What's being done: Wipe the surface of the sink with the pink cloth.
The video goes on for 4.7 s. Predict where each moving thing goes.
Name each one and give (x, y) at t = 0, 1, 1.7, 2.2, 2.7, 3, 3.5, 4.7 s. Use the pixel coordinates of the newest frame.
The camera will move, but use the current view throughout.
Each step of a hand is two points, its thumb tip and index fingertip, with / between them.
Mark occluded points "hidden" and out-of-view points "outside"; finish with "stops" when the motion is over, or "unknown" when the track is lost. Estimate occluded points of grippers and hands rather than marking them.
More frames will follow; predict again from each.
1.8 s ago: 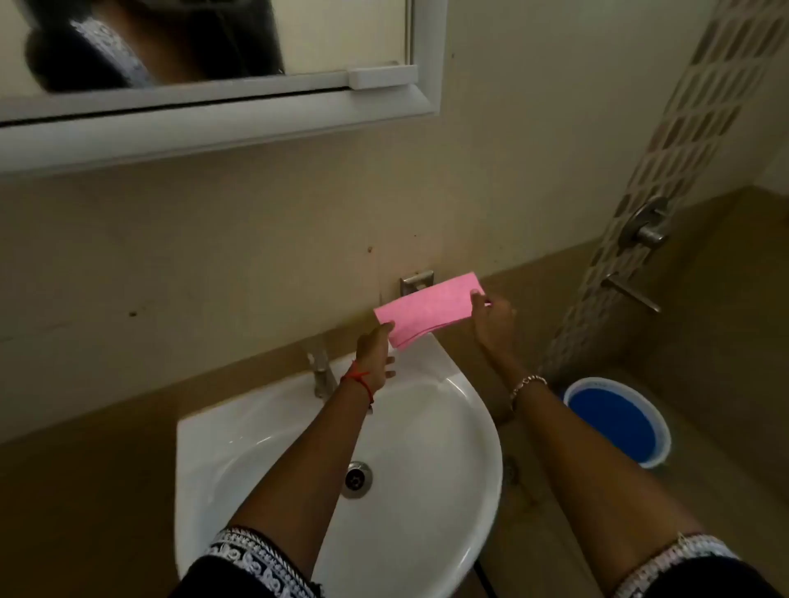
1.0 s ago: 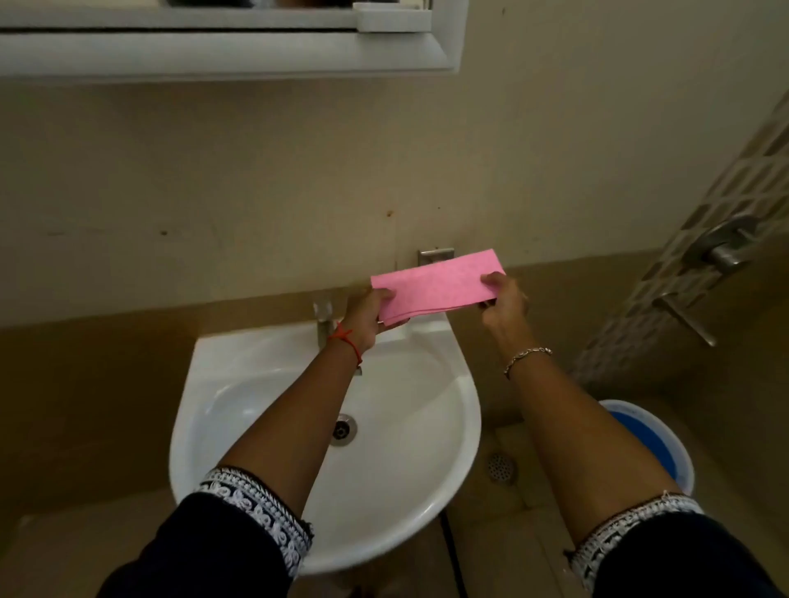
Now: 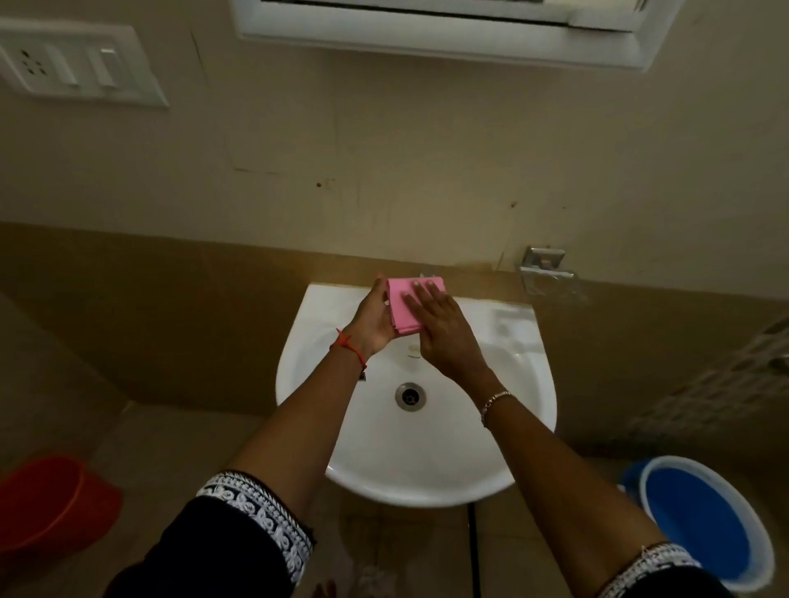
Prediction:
pink cloth: (414, 302) (349, 291) (322, 291) (371, 296) (394, 295) (343, 291) (311, 316) (425, 341)
left hand: (390, 280)/(414, 287) (334, 335)/(305, 300) (324, 344)/(297, 312) (323, 344)/(295, 311) (323, 343)/(293, 312) (324, 344)/(281, 309) stops
right hand: (426, 325)/(409, 289) (356, 303)/(348, 282) (325, 302)/(313, 281) (372, 324)/(364, 298) (385, 300)/(382, 298) (336, 298)/(329, 294) (315, 339)/(300, 317) (428, 363)/(416, 342)

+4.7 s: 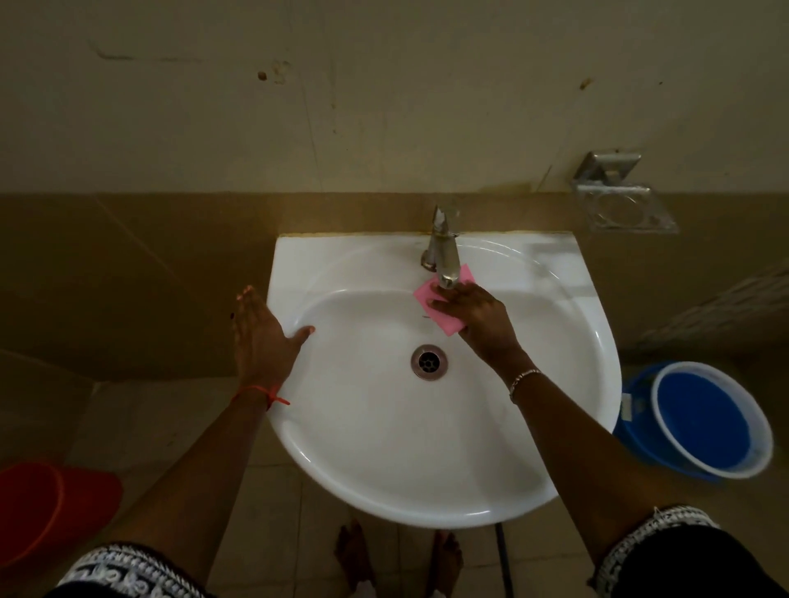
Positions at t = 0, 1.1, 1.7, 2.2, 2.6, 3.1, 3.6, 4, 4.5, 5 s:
pink cloth: (444, 300) (471, 240) (472, 237) (512, 246) (548, 244) (566, 256) (476, 247) (472, 265) (525, 282) (571, 288)
left hand: (312, 323)/(249, 287) (311, 324)/(266, 284) (311, 321)/(274, 279) stops
right hand: (450, 327)/(433, 303) (460, 268)/(443, 238) (466, 273)/(453, 244) (508, 266)/(502, 237) (541, 249)/(539, 239) (534, 271)/(564, 258) (452, 258)/(455, 252) (477, 291)/(456, 262) (540, 318)/(519, 281) (580, 299)/(565, 279)

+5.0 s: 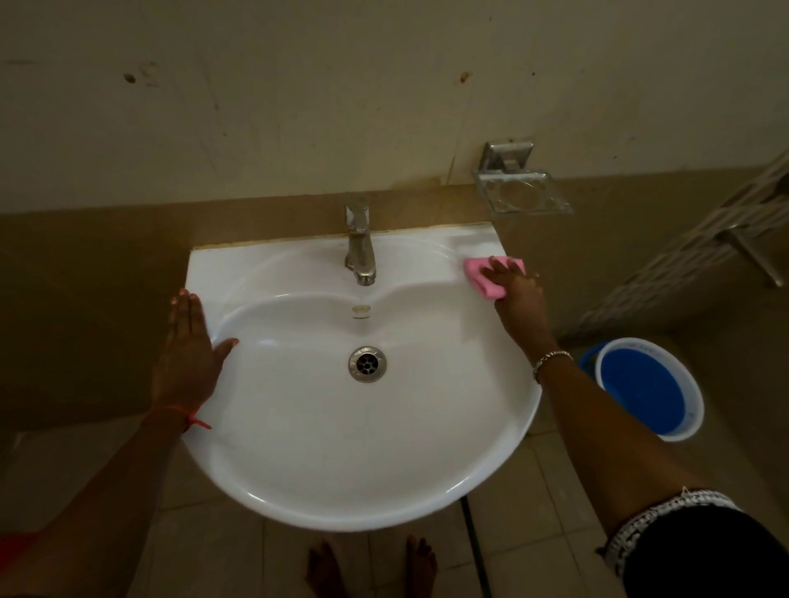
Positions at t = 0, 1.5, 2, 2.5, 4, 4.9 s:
pink cloth: (492, 275) (523, 389) (481, 453) (412, 494) (199, 295) (190, 438)
left hand: (233, 336)/(188, 296) (213, 363)/(174, 331) (201, 392)/(170, 356) (206, 400)/(169, 367) (136, 356)/(196, 358) (155, 388)/(215, 402)
right hand: (501, 284)/(486, 267) (522, 421)/(514, 380) (472, 483)/(485, 438) (397, 510)/(391, 480) (205, 315)/(175, 289) (185, 475)/(183, 455)

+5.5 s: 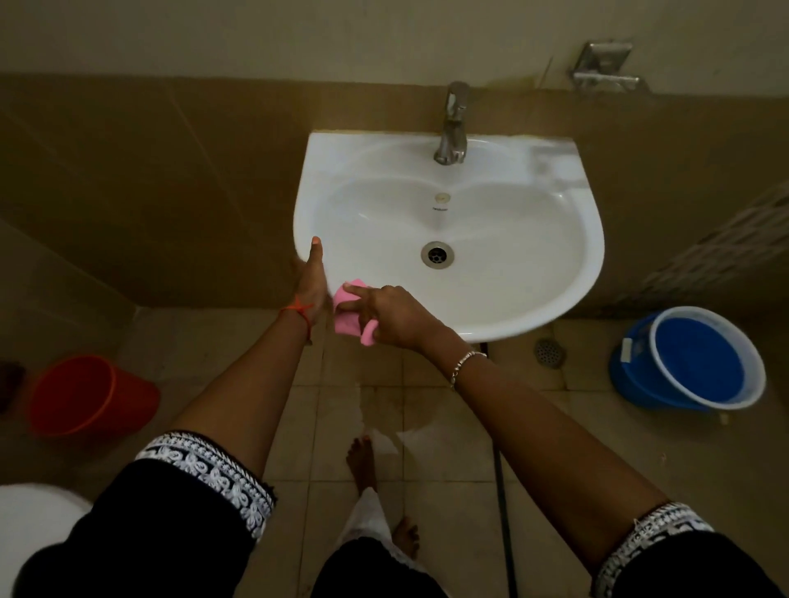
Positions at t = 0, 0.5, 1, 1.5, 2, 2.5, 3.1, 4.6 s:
pink cloth: (353, 311) (433, 338) (475, 337) (487, 263) (453, 208) (388, 187) (335, 212) (393, 225)
left hand: (313, 237)/(323, 251) (328, 265)/(291, 256) (331, 263)/(290, 255) (304, 233)/(281, 238) (309, 207)/(291, 192) (311, 206)/(291, 189) (305, 203)/(293, 191) (316, 209)/(291, 193)
right hand: (375, 331)/(351, 328) (457, 351)/(422, 348) (496, 333)/(469, 345) (499, 282)/(491, 261) (429, 217)/(452, 202) (371, 216)/(388, 194) (349, 223)/(337, 214) (390, 237)/(400, 213)

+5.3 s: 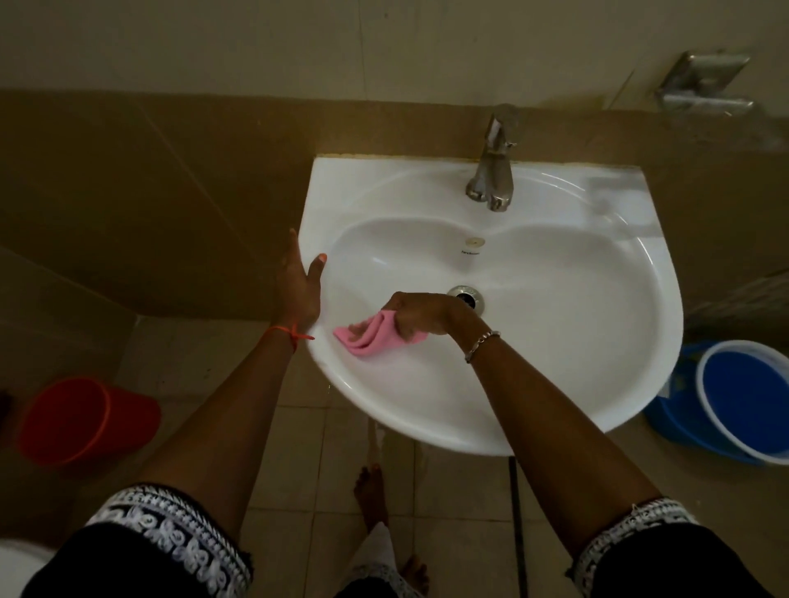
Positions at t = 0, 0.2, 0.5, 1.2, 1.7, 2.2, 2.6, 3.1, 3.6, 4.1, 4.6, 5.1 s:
pink cloth: (377, 333) (419, 365) (477, 286) (391, 302) (440, 247) (470, 259) (517, 275) (451, 292) (405, 327) (429, 380) (365, 310) (452, 392)
right hand: (396, 329)/(378, 340) (441, 353)/(419, 358) (488, 301)/(483, 294) (410, 301)/(394, 302) (479, 292)/(466, 284) (497, 290)/(489, 285) (519, 289)/(504, 269) (444, 300)/(446, 279) (402, 340)/(391, 324) (462, 364)/(433, 370) (364, 322)/(349, 300) (485, 391)/(451, 396)

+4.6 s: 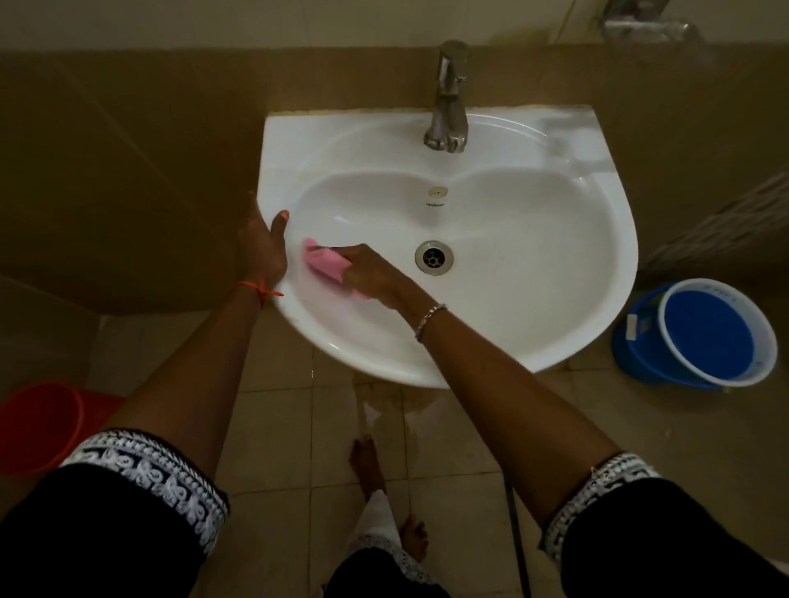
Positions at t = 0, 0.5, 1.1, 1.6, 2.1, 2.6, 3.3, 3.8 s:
pink cloth: (333, 265) (427, 337) (426, 280) (475, 336) (449, 224) (462, 234) (605, 233) (489, 328)
right hand: (332, 275)/(317, 258) (458, 332)/(427, 342) (421, 296)/(416, 285) (496, 326)/(458, 342) (463, 241)/(436, 227) (492, 290)/(469, 276) (558, 247)/(565, 243) (477, 308)/(481, 307)

